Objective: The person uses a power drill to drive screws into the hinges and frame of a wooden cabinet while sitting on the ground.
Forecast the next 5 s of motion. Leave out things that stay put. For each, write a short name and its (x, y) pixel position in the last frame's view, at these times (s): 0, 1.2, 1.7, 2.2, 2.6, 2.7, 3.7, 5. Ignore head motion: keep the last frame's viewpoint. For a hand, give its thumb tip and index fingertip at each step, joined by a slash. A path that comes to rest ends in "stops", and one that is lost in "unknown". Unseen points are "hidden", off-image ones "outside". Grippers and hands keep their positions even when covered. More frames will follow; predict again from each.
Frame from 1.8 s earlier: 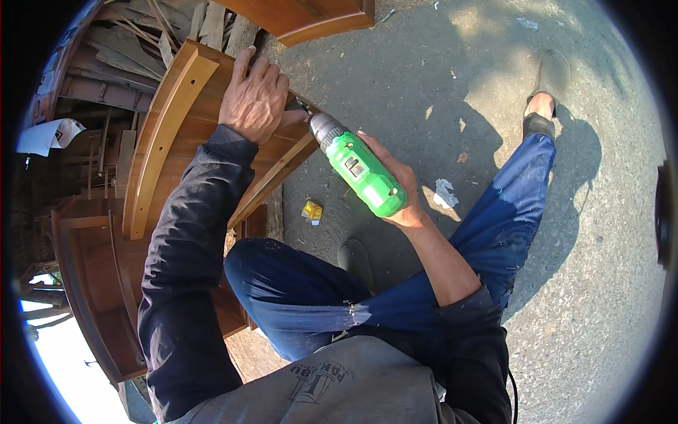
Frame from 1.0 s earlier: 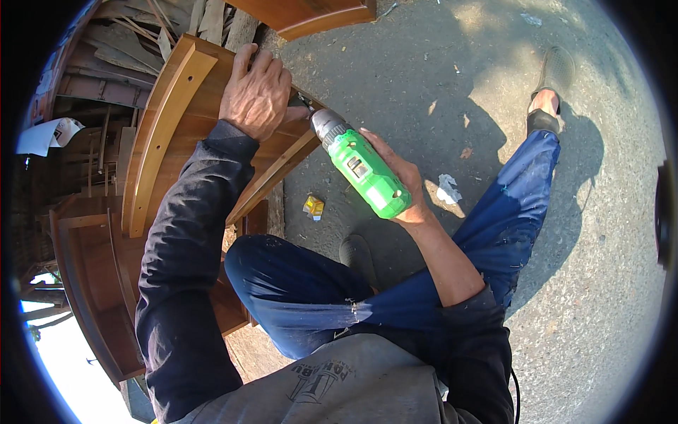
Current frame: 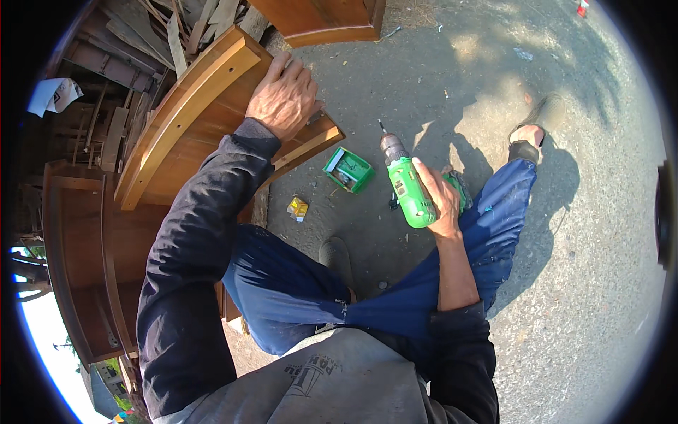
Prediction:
green power drill: (410, 189) (437, 191) stops
wooden cabinet door: (217, 127) (215, 254) (212, 270) (209, 275) (211, 287) (208, 295) (211, 291) (208, 304)
bunch of keys: hidden hidden (313, 277) (301, 289) (301, 297) stops
left hand: (316, 107)/(302, 89) (322, 305)/(307, 291) (312, 308)/(300, 296) (309, 310)/(303, 301) (315, 315)/(308, 300) (317, 316)/(311, 301) (322, 315)/(316, 300) (320, 326)/(315, 309)
right hand: (410, 189)/(418, 158) (393, 203)/(391, 197) (322, 274)/(317, 268) (309, 287)/(302, 285) (303, 297)/(301, 291) (298, 298)/(299, 293) (301, 289)/(305, 288) (311, 296)/(301, 293)

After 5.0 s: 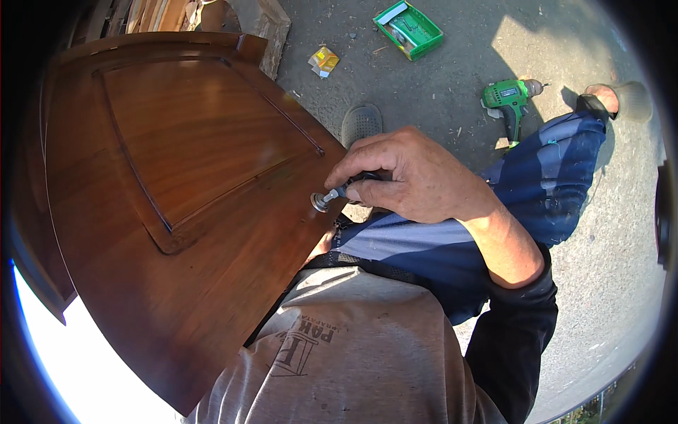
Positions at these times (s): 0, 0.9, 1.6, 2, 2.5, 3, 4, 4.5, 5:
wooden cabinet door: (180, 196) (179, 186) (259, 82) (322, 8) (284, 24) (181, 135) (149, 127) (153, 132) (147, 133)
bunch of keys: (339, 192) (330, 193) hidden hidden hidden (247, 233) (176, 215) stops
left hand: (347, 231)/(346, 206) (351, 222)/(351, 196) (363, 196)/(337, 161) (373, 194)/(339, 173) (351, 211)/(317, 191) (288, 288)/(277, 278) (153, 216)/(157, 217) (148, 219)/(151, 218) (137, 237)/(135, 232)
right hand: (354, 191)/(335, 182) (332, 185)/(345, 170) (382, 160)/(363, 141) (430, 143)/(408, 121) (405, 113)/(395, 90) (247, 219)/(266, 210) (174, 188)/(185, 193) (172, 193)/(184, 201) (229, 188)/(236, 179)

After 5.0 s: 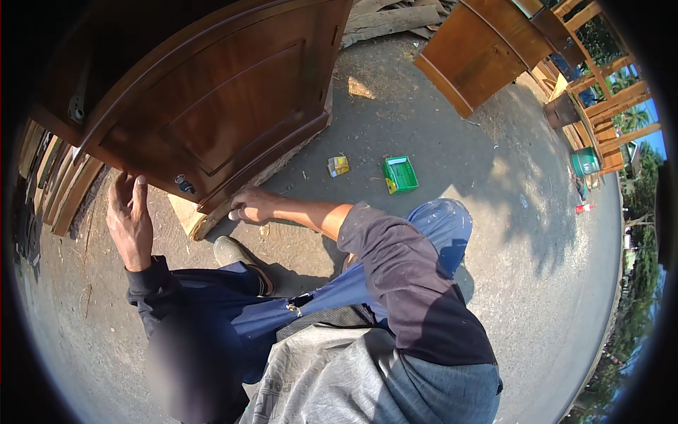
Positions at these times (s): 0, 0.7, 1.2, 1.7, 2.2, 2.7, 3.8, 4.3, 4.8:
small clear plastic bag: hidden hidden (388, 179) (410, 140) (286, 158) (270, 174) (274, 185) (268, 182) (262, 178)
left hand: (142, 174)/(129, 167) (124, 192)/(116, 183) (103, 209)/(99, 198) (205, 199)/(188, 178) (277, 157)/(278, 147) (260, 168)/(262, 171) (273, 173)/(278, 179) (259, 169)/(265, 170) (247, 149)/(255, 152)
right hand: (243, 210)/(241, 207) (409, 170)/(403, 166) (389, 186)/(386, 177) (409, 146)/(410, 131) (306, 170)/(310, 168) (287, 196)/(286, 192) (280, 187)/(288, 184) (271, 199)/(273, 187) (279, 212)/(285, 202)

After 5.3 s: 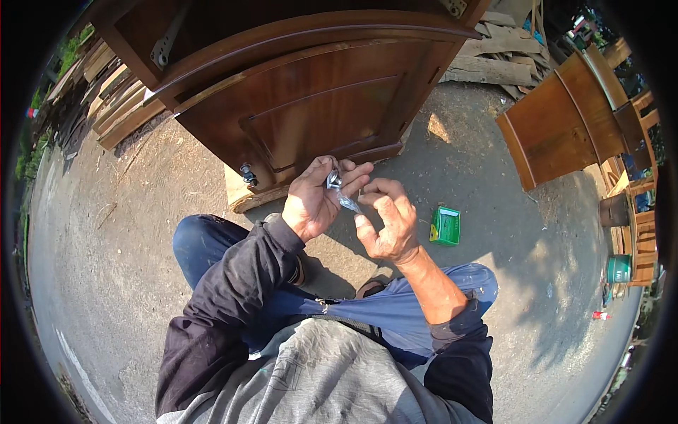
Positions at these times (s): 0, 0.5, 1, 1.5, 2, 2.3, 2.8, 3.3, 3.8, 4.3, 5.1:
wooden cabinet door: (312, 111) (312, 111) (312, 111) (312, 111) (312, 111) (312, 111) (312, 111) (312, 111) (314, 109) (331, 122) (480, 192)
small clear plastic bag: (343, 194) (351, 204) (382, 191) (376, 199) (368, 195) (363, 187) (340, 170) (341, 202) (307, 232) (307, 232) hidden
silver metal knob: hidden hidden (386, 206) (380, 213) (374, 205) (376, 209) (374, 208) (377, 199) (331, 193) (331, 215) (493, 274)
left hand: (326, 157)/(338, 164) (352, 185)/(356, 176) (364, 185)/(365, 175) (364, 192)/(360, 188) (356, 185)/(353, 185) (351, 179)/(349, 178) (331, 153)/(331, 158) (336, 186)/(323, 176) (227, 171)/(220, 151) (247, 192)/(247, 175) (414, 338)/(429, 313)
right hand: (363, 212)/(365, 200) (358, 191)/(350, 189) (387, 179)/(380, 172) (381, 187)/(369, 182) (380, 185)/(367, 184) (384, 182)/(367, 183) (380, 195)/(362, 180) (377, 186)/(368, 177) (334, 184)/(322, 171) (324, 206)/(313, 197) (504, 255)/(504, 250)

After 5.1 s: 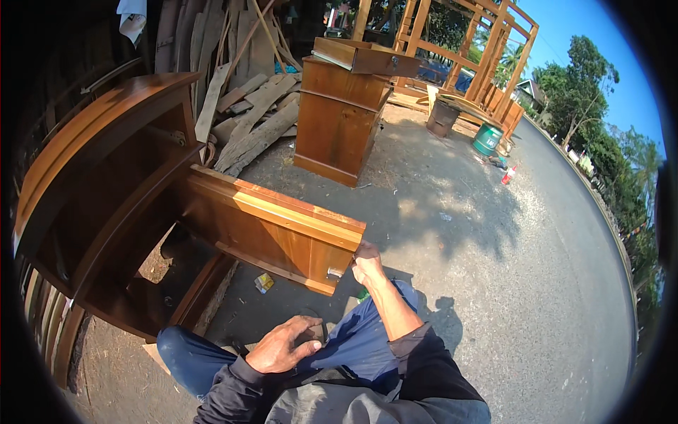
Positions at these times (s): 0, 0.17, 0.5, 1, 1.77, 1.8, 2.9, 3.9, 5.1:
wooden cabinet door: (275, 231) (280, 227) (277, 228) (280, 228) (268, 236) (269, 236) (272, 244) (287, 259) (274, 258)
silver metal knob: (354, 261) (355, 251) (358, 279) hidden hidden hidden hidden hidden hidden
left hand: (320, 346)/(317, 325) (325, 327)/(325, 310) (329, 301)/(329, 292) (325, 319)/(326, 310) (333, 314)/(331, 307) (334, 315)/(332, 309) (329, 326)/(330, 319) (321, 303)/(317, 305) (308, 319)/(304, 316)
right hand: (347, 243)/(343, 241) (353, 241)/(349, 237) (358, 270)/(356, 263) (351, 287)/(351, 268) (331, 305)/(334, 289) (332, 307)/(334, 291) (333, 322)/(333, 289) (337, 301)/(334, 297) (323, 319)/(322, 314)

